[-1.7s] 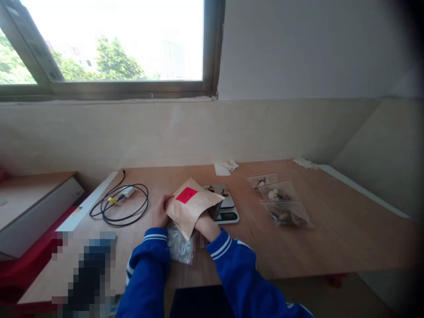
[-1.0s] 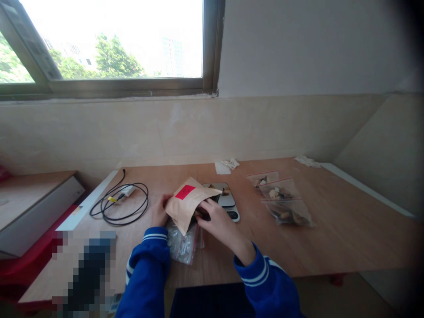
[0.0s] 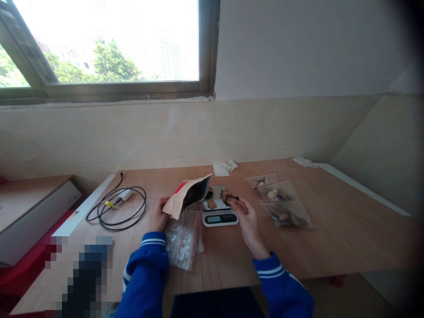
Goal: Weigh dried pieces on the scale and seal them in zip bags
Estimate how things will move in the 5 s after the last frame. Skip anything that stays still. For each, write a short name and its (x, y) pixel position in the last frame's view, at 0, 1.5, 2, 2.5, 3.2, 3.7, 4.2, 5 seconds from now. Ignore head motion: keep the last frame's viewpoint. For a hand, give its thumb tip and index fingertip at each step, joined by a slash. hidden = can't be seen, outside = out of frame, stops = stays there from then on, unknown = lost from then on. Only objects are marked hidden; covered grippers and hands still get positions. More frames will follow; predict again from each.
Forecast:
brown paper pouch with red label: (186, 194) (185, 192) (185, 192) (186, 193) (184, 197) (189, 201) (185, 196) (173, 175)
left hand: (171, 208)/(171, 199) (171, 208)/(170, 198) (171, 207)/(170, 198) (171, 208)/(171, 199) (172, 207)/(172, 199) (172, 207)/(172, 200) (171, 207)/(171, 199) (169, 202)/(157, 192)
right hand: (232, 203)/(232, 197) (228, 200)/(227, 194) (221, 209)/(216, 208) (215, 202)/(204, 196) (189, 203)/(181, 203) unknown

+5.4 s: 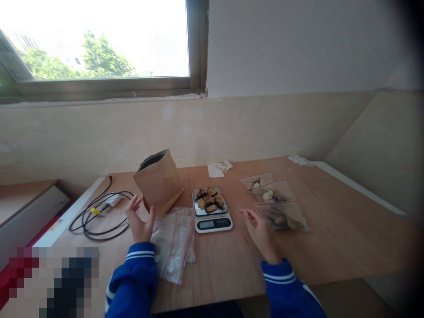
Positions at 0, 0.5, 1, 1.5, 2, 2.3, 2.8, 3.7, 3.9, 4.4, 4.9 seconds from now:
clear zip bag with red seal: (170, 245) (170, 245) (166, 247) (183, 239) (177, 210) (187, 202) (182, 211) (185, 213) (185, 218) (184, 212) (184, 212)
bunch of brown dried pieces: (209, 200) (209, 200) (209, 200) (209, 200) (209, 200) (209, 200) (209, 200) (202, 203) (191, 206) (204, 200) (204, 198)
left hand: (154, 207)/(137, 197) (157, 237)/(159, 234) (169, 245)/(170, 240) (178, 241)/(178, 227) (175, 211)/(174, 209) (186, 202)/(186, 198) (169, 210)/(173, 205) (174, 210)/(175, 201) (174, 210)/(177, 201) (170, 212)/(174, 201) (171, 212)/(173, 202)
right hand: (244, 213)/(238, 211) (248, 226)/(242, 225) (246, 227)/(241, 228) (196, 230)/(193, 238) (234, 207)/(225, 202) (221, 203)/(217, 190) (217, 202)/(215, 191) (202, 194)/(196, 194) (192, 196)/(183, 194) (201, 204)/(209, 196) (207, 204)/(206, 199)

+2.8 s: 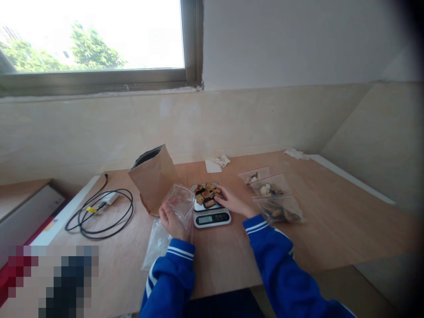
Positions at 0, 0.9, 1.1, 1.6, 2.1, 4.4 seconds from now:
bunch of brown dried pieces: (207, 195) (200, 198) (189, 202) (202, 196) (202, 194) hidden
right hand: (215, 197)/(213, 186) (200, 190)/(193, 190) (190, 192)/(181, 190) (199, 200)/(207, 191) (206, 199)/(205, 194) (202, 192)/(197, 190)

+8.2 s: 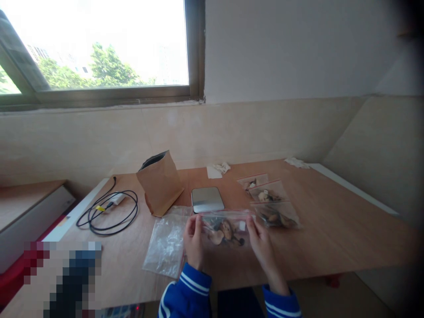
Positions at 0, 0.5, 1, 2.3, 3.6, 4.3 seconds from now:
clear zip bag with red seal: (223, 230) (222, 231) (222, 231) (223, 232) (230, 236) (226, 236)
bunch of brown dried pieces: (223, 232) (220, 232) (220, 233) (221, 235) (229, 239) (226, 239)
left hand: (201, 218)/(203, 218) (199, 223)/(201, 223) (197, 224)/(199, 225) (204, 225)/(202, 224) (214, 228)/(213, 226) (210, 225)/(209, 226)
right hand: (248, 219)/(236, 219) (244, 223)/(239, 221) (248, 223)/(242, 220) (244, 223)/(240, 222) (252, 225)/(247, 223) (246, 226)/(244, 225)

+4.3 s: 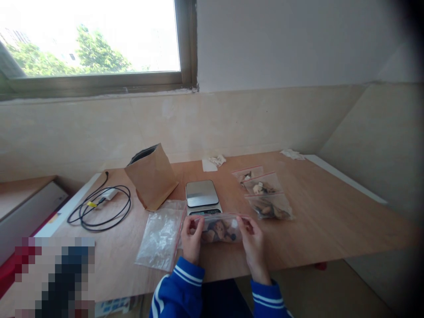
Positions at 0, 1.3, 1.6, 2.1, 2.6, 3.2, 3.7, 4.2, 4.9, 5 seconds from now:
left hand: (203, 220)/(202, 220) (209, 224)/(208, 220) (210, 223)/(210, 222) (206, 222)/(207, 219) (207, 223)/(207, 221) (210, 228)/(209, 224) (212, 228)/(211, 228) stops
right hand: (239, 219)/(237, 218) (230, 221)/(227, 216) (228, 223)/(226, 219) (228, 221)/(227, 217) (228, 222)/(227, 219) (229, 224)/(228, 219) (224, 228)/(222, 228) (225, 227)/(224, 228) (221, 228)/(222, 231) (221, 228)/(221, 231)

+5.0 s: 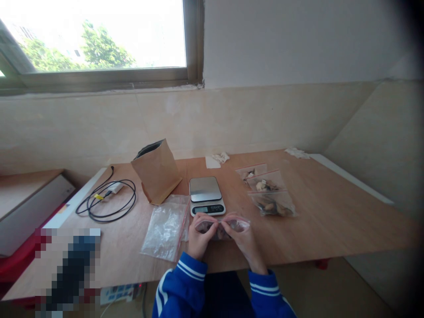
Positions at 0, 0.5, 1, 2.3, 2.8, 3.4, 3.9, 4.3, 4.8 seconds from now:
clear zip bag with red seal: (222, 227) (222, 228) (221, 228) (220, 229) (217, 230) (216, 232) (216, 235) (215, 232) (214, 231)
bunch of brown dried pieces: (222, 231) (222, 232) (221, 232) (220, 233) (218, 234) (215, 235) (216, 238) (215, 235) (213, 234)
left hand: (217, 224)/(217, 223) (218, 226)/(218, 224) (216, 224)/(216, 224) (215, 225)/(214, 223) (212, 222)/(212, 220) (202, 220)/(211, 222) (201, 220)/(206, 229) (193, 219)/(201, 221) (189, 217)/(198, 218)

